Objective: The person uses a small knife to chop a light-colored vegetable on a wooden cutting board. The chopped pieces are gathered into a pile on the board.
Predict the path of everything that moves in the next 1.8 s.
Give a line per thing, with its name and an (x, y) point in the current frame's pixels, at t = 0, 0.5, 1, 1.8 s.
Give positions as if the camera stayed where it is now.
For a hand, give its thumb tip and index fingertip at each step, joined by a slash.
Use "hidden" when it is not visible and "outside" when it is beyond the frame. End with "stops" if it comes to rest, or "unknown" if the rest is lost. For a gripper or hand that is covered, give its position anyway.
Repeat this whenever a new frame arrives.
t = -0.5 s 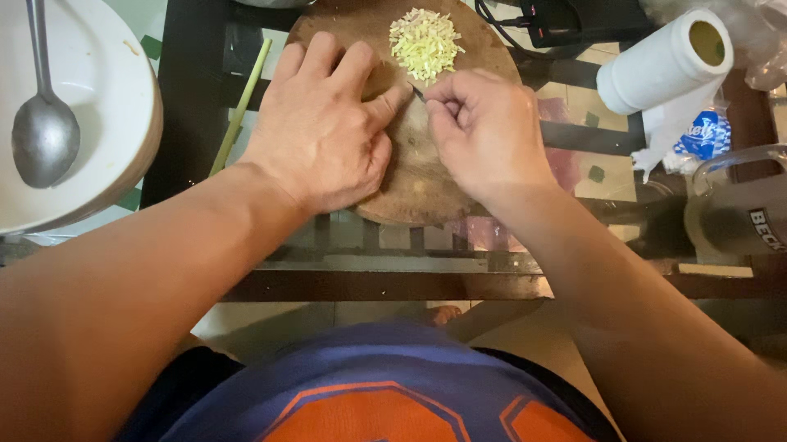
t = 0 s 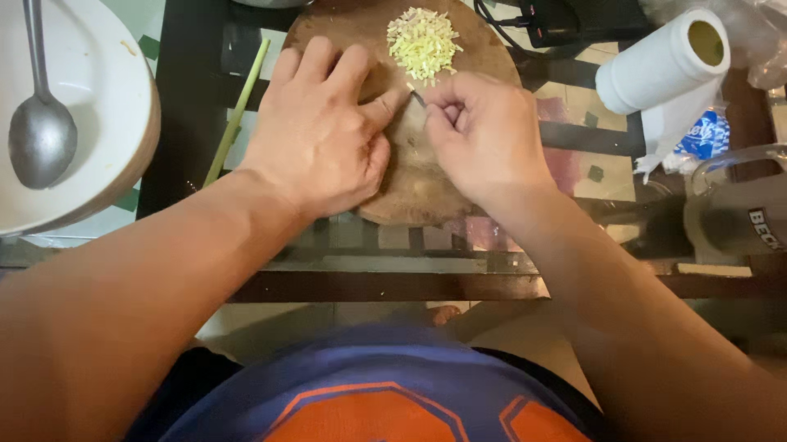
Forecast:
right hand: (441, 114)/(429, 117) (437, 115)/(430, 118) (442, 106)/(429, 106) (431, 101)/(427, 111)

